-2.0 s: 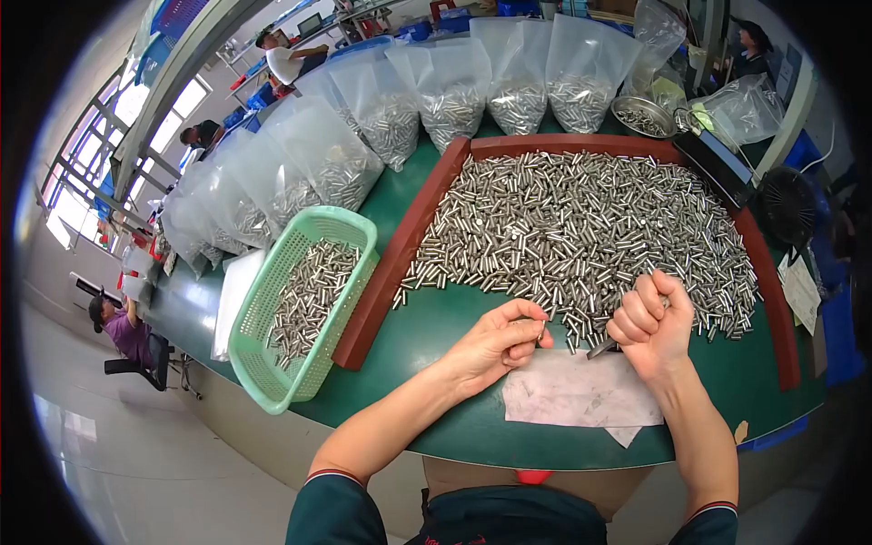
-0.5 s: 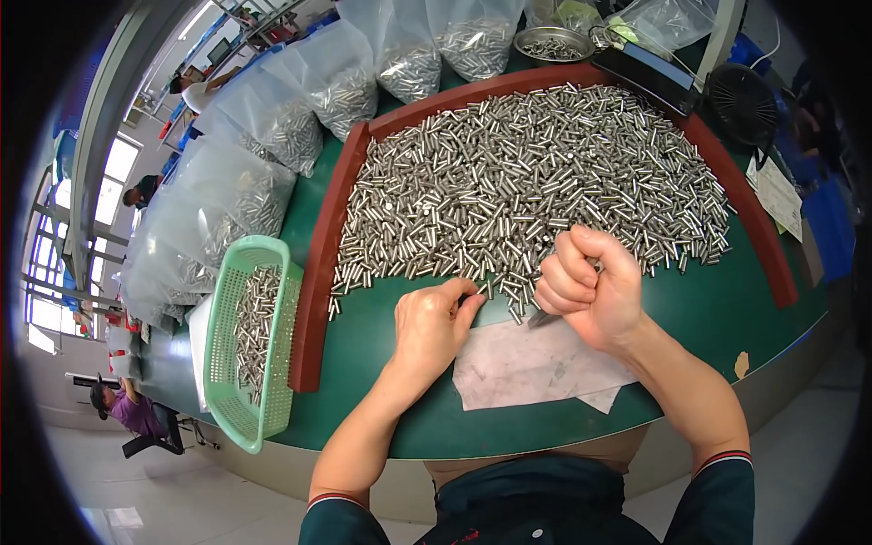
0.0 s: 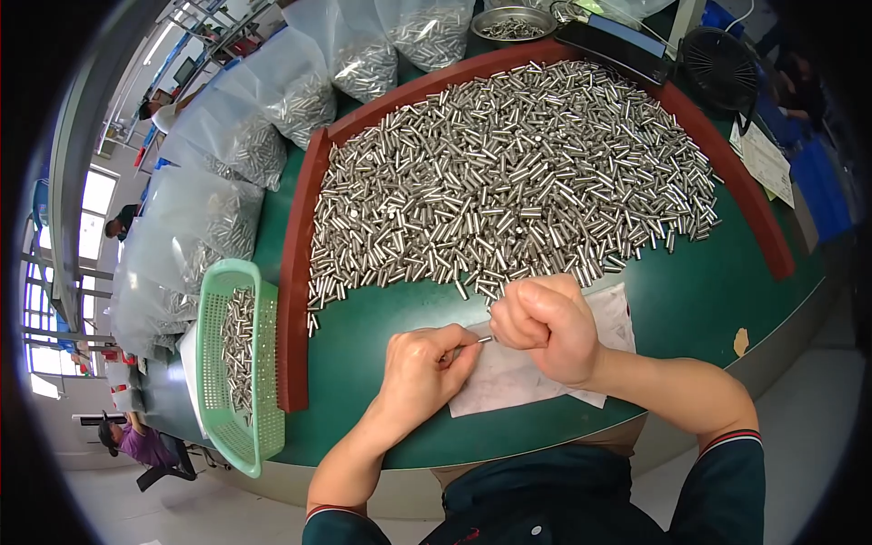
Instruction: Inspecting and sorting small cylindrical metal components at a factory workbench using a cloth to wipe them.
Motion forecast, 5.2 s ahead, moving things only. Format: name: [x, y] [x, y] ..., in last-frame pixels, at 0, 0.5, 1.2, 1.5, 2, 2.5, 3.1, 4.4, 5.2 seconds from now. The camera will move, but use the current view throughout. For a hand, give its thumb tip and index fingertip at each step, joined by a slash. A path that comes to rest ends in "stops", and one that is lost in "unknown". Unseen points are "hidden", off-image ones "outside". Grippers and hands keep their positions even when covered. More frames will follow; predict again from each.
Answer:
metal deburring blade: [496, 331] hidden hidden hidden [506, 321] [514, 313] [509, 321] hidden hidden
small steel cylinder: [484, 339] [484, 340] [485, 340] [483, 340] [468, 332] [443, 303] hidden hidden hidden
small steel cylinder: hidden hidden hidden hidden hidden hidden [466, 280] [484, 339] hidden

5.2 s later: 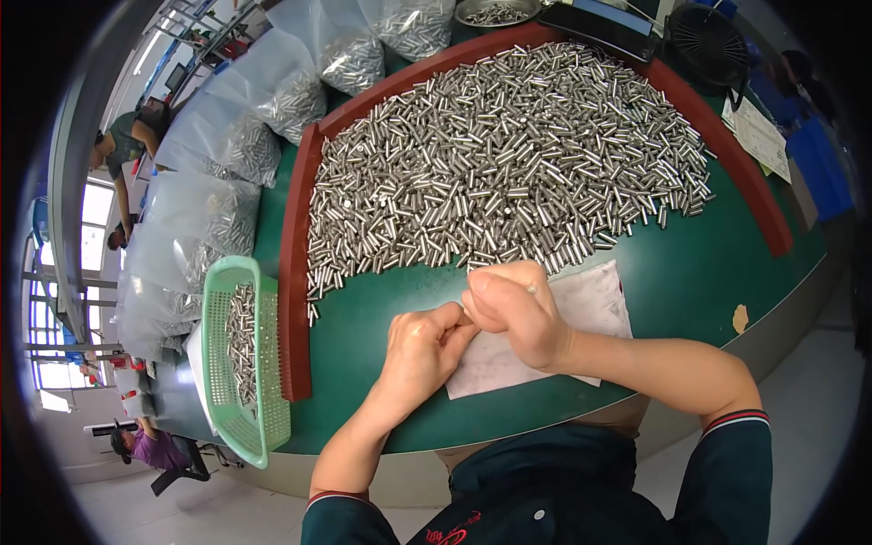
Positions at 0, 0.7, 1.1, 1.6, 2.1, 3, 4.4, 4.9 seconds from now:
metal deburring blade: hidden hidden [515, 289] [498, 315] [487, 318] hidden [528, 289] [474, 495]
small steel cylinder: hidden hidden [486, 300] [479, 321] [481, 321] hidden hidden hidden
left hand: [471, 328]/[459, 332] [407, 281]/[427, 304] [473, 308]/[478, 295] [472, 327]/[462, 325] [470, 328]/[461, 328] [474, 328]/[465, 327] [323, 270]/[317, 271] [241, 290]/[211, 279]

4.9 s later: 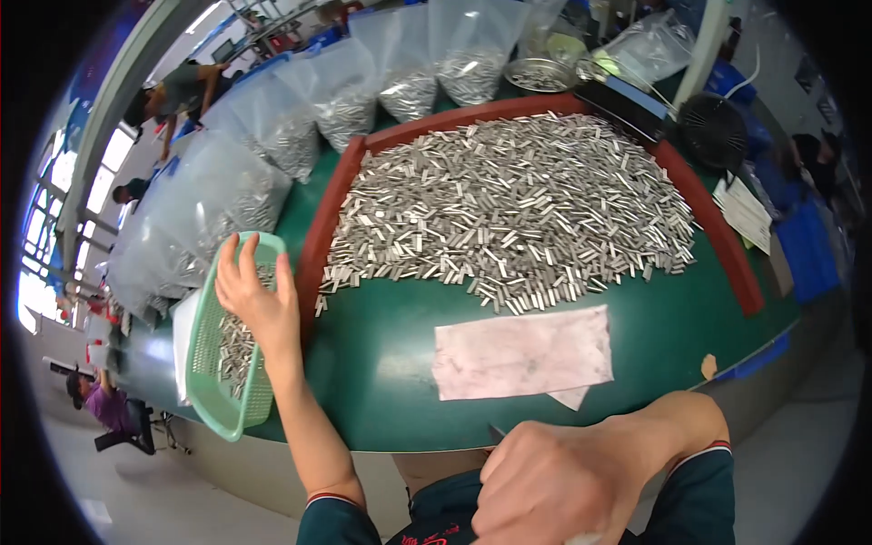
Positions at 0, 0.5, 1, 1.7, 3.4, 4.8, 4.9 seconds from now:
metal deburring blade: [497, 436] [534, 479] [529, 465] [587, 290] [508, 326] hidden hidden
small steel cylinder: hidden hidden hidden [442, 267] [493, 338] [488, 333] [485, 328]
left hand: [274, 257]/[250, 236] [416, 278]/[413, 267] [426, 281]/[423, 272] [436, 274]/[430, 270] [478, 343]/[477, 339] [476, 338]/[474, 331] [474, 335]/[471, 327]
right hand: outside outside outside [534, 270]/[499, 271] [536, 270]/[543, 319] [521, 287]/[532, 330] [524, 286]/[535, 329]

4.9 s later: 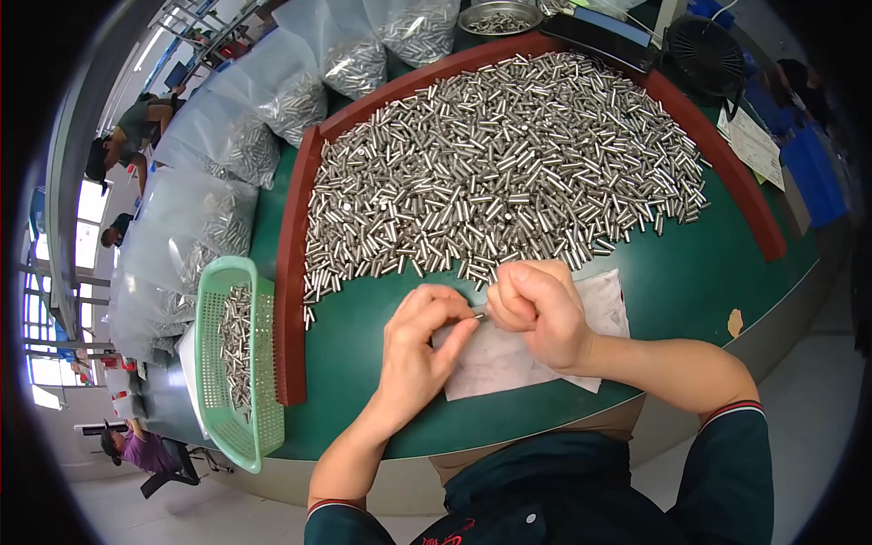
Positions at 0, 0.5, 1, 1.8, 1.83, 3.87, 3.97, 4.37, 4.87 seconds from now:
small steel cylinder: [478, 316] [428, 290] hidden hidden hidden hidden hidden hidden hidden
small steel cylinder: hidden hidden hidden hidden hidden hidden [408, 254] [429, 275] [430, 278]
left hand: [468, 325]/[462, 318] [416, 285]/[435, 279] [412, 273]/[400, 271] [469, 331]/[466, 326] [469, 330]/[466, 327] [403, 267]/[393, 261] [403, 264]/[395, 257] [424, 282]/[423, 281] [419, 284]/[426, 275]

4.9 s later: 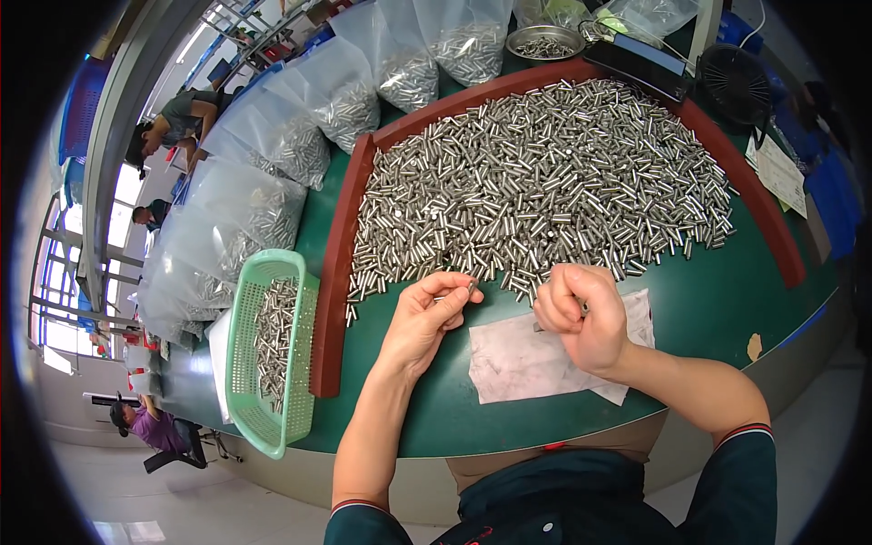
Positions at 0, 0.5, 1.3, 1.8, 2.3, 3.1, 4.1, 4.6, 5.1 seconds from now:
small steel cylinder: [473, 286] [473, 288] [489, 299] [470, 293] hidden hidden hidden hidden hidden
small steel cylinder: hidden hidden hidden hidden hidden [454, 279] [508, 336] [515, 333] [517, 333]
left hand: [462, 291]/[468, 284] [462, 291]/[470, 285] [481, 304]/[491, 296] [463, 289]/[484, 285] [456, 279]/[451, 278] [441, 284]/[450, 271] [504, 343]/[503, 335] [502, 340]/[495, 339] [504, 340]/[497, 339]

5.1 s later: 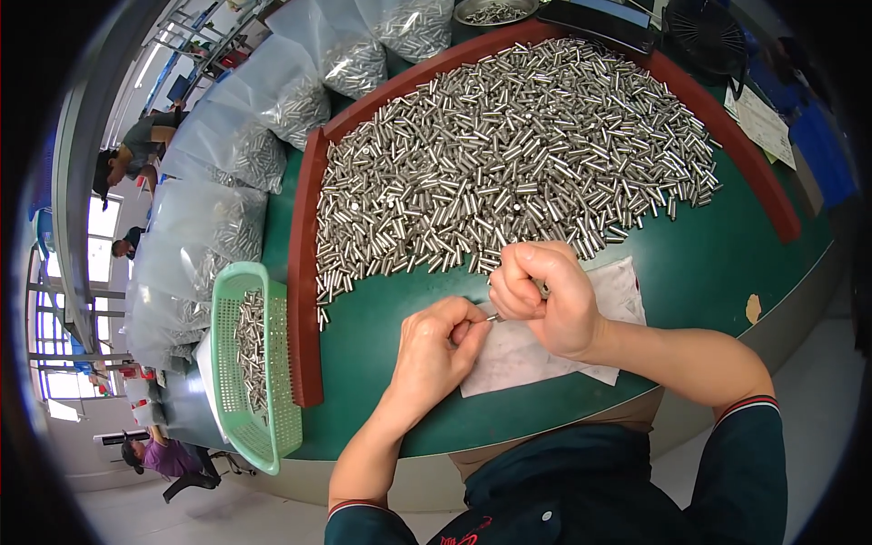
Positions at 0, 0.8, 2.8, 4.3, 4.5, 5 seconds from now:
metal deburring blade: hidden hidden hidden [499, 315] [494, 315] [515, 286]
small steel cylinder: [492, 317] [487, 319] [457, 291] hidden hidden hidden
small steel cylinder: hidden hidden hidden [492, 316] [491, 316] [452, 298]
left hand: [479, 327]/[471, 327] [478, 325]/[469, 329] [447, 292]/[454, 286] [481, 326]/[479, 320] [480, 326]/[477, 323] [449, 303]/[453, 297]

